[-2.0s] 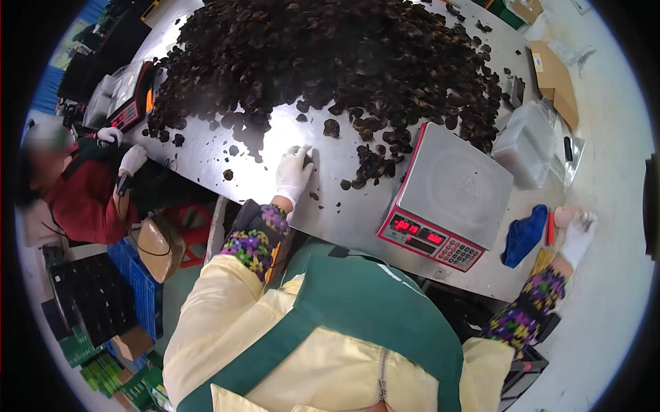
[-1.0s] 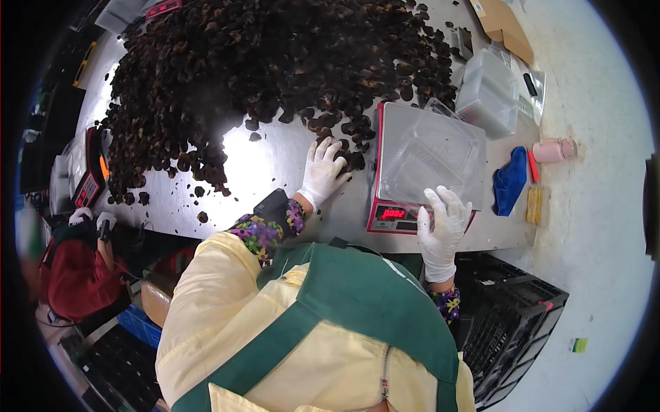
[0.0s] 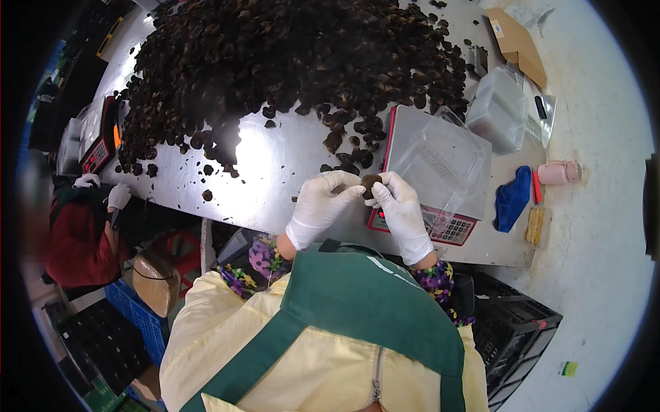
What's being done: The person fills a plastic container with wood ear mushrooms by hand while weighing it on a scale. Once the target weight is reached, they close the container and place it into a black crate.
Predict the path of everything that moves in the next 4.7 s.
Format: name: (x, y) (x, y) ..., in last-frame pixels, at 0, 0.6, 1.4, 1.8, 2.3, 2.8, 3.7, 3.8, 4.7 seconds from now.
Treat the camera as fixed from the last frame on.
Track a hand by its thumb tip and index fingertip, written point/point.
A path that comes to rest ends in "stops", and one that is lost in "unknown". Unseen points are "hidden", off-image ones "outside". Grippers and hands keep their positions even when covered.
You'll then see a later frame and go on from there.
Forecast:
clear plastic clamshell container: (435, 171) (435, 171) (435, 171) (435, 171) (435, 171) (435, 171) (429, 149) stops
wood ear mushroom piece: (370, 184) (248, 206) hidden hidden hidden hidden hidden hidden hidden
handful of wood ear mushrooms: (349, 161) (349, 161) (349, 161) (351, 154) (333, 160) (327, 149) (418, 177) stops
left hand: (357, 191)/(358, 183) (248, 203)/(247, 206) (338, 142)/(339, 138) (363, 180)/(369, 144) (338, 171)/(338, 152) (338, 152)/(336, 144) (404, 97)/(402, 80) (377, 82)/(370, 66) (338, 146)/(333, 134)
right hand: (373, 184)/(366, 185) (379, 194)/(375, 180) (437, 219)/(434, 209) (432, 223)/(434, 211) (435, 223)/(434, 211) (432, 220)/(435, 207) (436, 220)/(443, 203) (444, 217)/(449, 202) (447, 200)/(447, 187)

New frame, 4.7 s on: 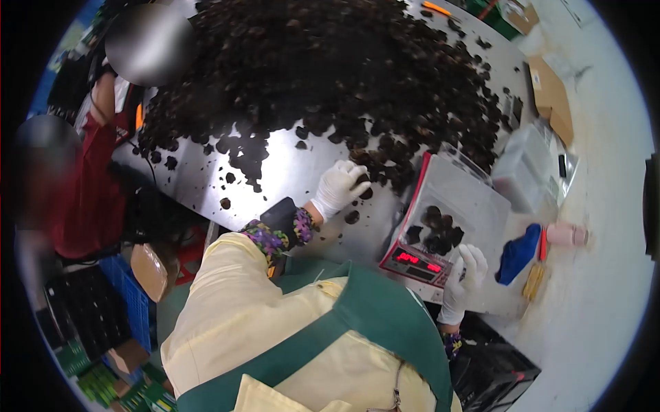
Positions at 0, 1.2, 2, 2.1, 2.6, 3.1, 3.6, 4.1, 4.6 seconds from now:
handful of wood ear mushrooms: (358, 178) (351, 169) (355, 170) (368, 181) (400, 211) (437, 242) (446, 236) (445, 234) hidden
left hand: (367, 185)/(364, 171) (361, 173)/(359, 146) (362, 177)/(363, 166) (374, 186)/(378, 175) (401, 221)/(410, 209) (434, 242)/(448, 238) (442, 249)/(462, 229) (383, 270)/(394, 259) (271, 233)/(270, 226)
right hand: (460, 260)/(463, 248) (459, 265)/(464, 255) (457, 264)/(462, 254) (446, 255)/(450, 244) (434, 233)/(432, 228) (451, 250)/(456, 246) (468, 286)/(468, 284) (394, 272)/(378, 271) (410, 259)/(409, 246)

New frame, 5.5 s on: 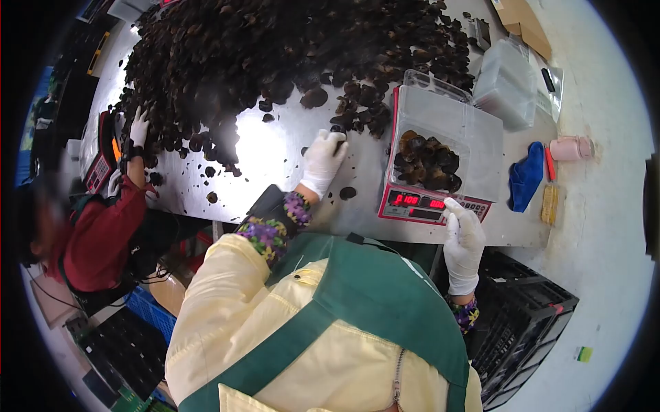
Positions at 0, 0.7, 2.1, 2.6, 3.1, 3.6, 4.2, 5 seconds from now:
handful of wood ear mushrooms: (334, 142) (332, 116) (431, 162) hidden hidden hidden hidden hidden
wood ear mushroom piece: hidden hidden hidden hidden hidden (406, 168) (431, 184) hidden
left hand: (346, 144)/(341, 139) (343, 111)/(337, 108) (381, 154)/(383, 141) (411, 151)/(415, 133) (388, 155)/(397, 138) (398, 173)/(399, 161) (420, 198)/(420, 193) (367, 186)/(368, 189)
right hand: (450, 215)/(450, 202) (468, 205)/(469, 191) (475, 198)/(475, 186) (450, 195)/(454, 179) (470, 189)/(472, 176) (444, 183)/(446, 166) (436, 188)/(434, 180) (422, 196)/(427, 186)

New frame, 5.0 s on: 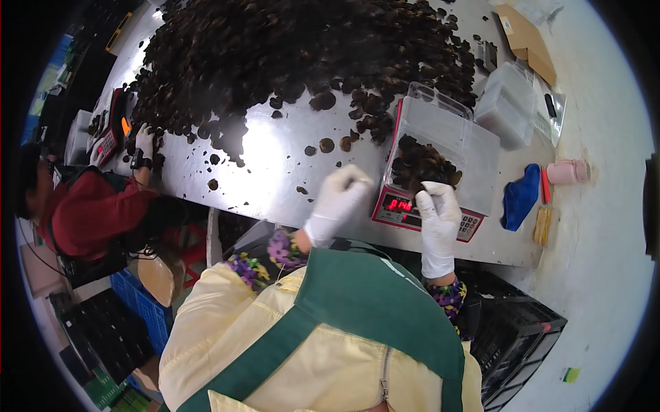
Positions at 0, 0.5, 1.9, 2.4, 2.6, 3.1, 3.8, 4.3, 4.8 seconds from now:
handful of wood ear mushrooms: hidden hidden (372, 120) (369, 101) (362, 106) (317, 136) (356, 102) (434, 167) (433, 166)
left hand: (364, 183)/(365, 186) (318, 196)/(299, 167) (381, 132)/(377, 128) (373, 105)/(367, 92) (368, 124)/(372, 101) (320, 116)/(326, 118) (371, 103)/(370, 105) (431, 184)/(451, 146) (426, 184)/(446, 149)
right hand: (416, 196)/(421, 188) (448, 187)/(454, 170) (470, 190)/(472, 176) (474, 192)/(475, 179) (471, 194)/(472, 180) (470, 193)/(469, 181) (472, 203)/(473, 192) (466, 207)/(468, 196) (451, 204)/(459, 187)

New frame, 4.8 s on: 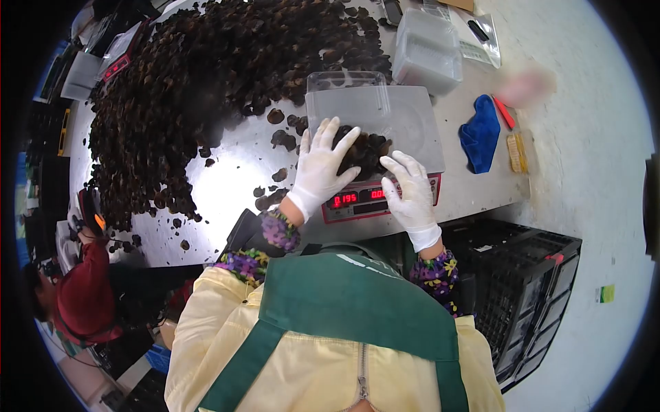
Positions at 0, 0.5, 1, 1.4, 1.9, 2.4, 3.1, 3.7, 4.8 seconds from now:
clear plastic clamshell container: (350, 127) (350, 127) (351, 126) (355, 122) (353, 124) (353, 124) (353, 124) (353, 124) (350, 146)
left hand: (355, 171)/(357, 128) (317, 161)/(303, 131) (311, 161)/(311, 150) (312, 158)/(312, 149) (288, 154)/(292, 147) (295, 150)/(297, 145) (308, 149)/(307, 140) (347, 145)/(345, 136) (297, 159)/(306, 162)
right hand: (386, 180)/(386, 160) (405, 180)/(404, 161) (397, 180)/(398, 165) (419, 98)/(400, 102) (442, 155)/(430, 146) (444, 174)/(435, 164) (443, 172)/(432, 164) (435, 169)/(425, 161) (395, 155)/(402, 131)

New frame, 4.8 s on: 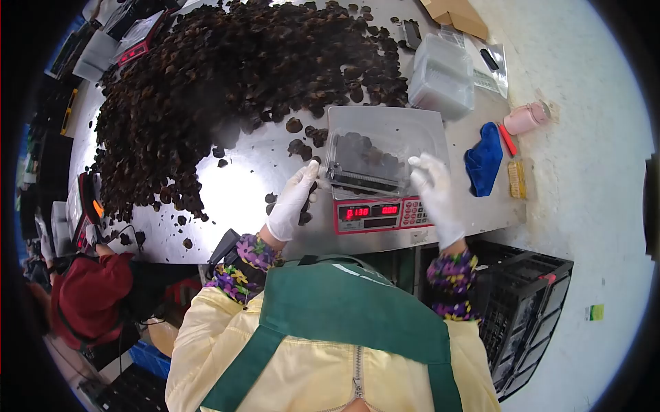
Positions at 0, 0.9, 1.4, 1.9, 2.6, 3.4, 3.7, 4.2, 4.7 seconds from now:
clear plastic clamshell container: (371, 163) (369, 184) (518, 267) (524, 339) hidden hidden hidden hidden hidden
clear plastic clamshell container: hidden hidden hidden hidden (439, 74) (448, 72) (530, 104) (362, 134) (356, 133)
wood ear mushroom piece: hidden hidden hidden hidden (278, 212) (282, 205) (283, 187) (315, 182) (351, 177)
left hand: (319, 170)/(327, 174) (329, 204)/(321, 195) (448, 286)/(460, 271) (456, 273)/(457, 271) (287, 226)/(292, 228) (268, 206)/(274, 205) (280, 192)/(286, 191) (384, 164)/(384, 156) (290, 126)/(288, 119)
right hand: (412, 175)/(419, 154) (401, 212)/(404, 213) (498, 288)/(521, 261) (523, 358)/(524, 353) (461, 150)/(464, 133) (458, 91)/(461, 90) (537, 102)/(529, 97) (377, 194)/(380, 179) (396, 194)/(404, 167)

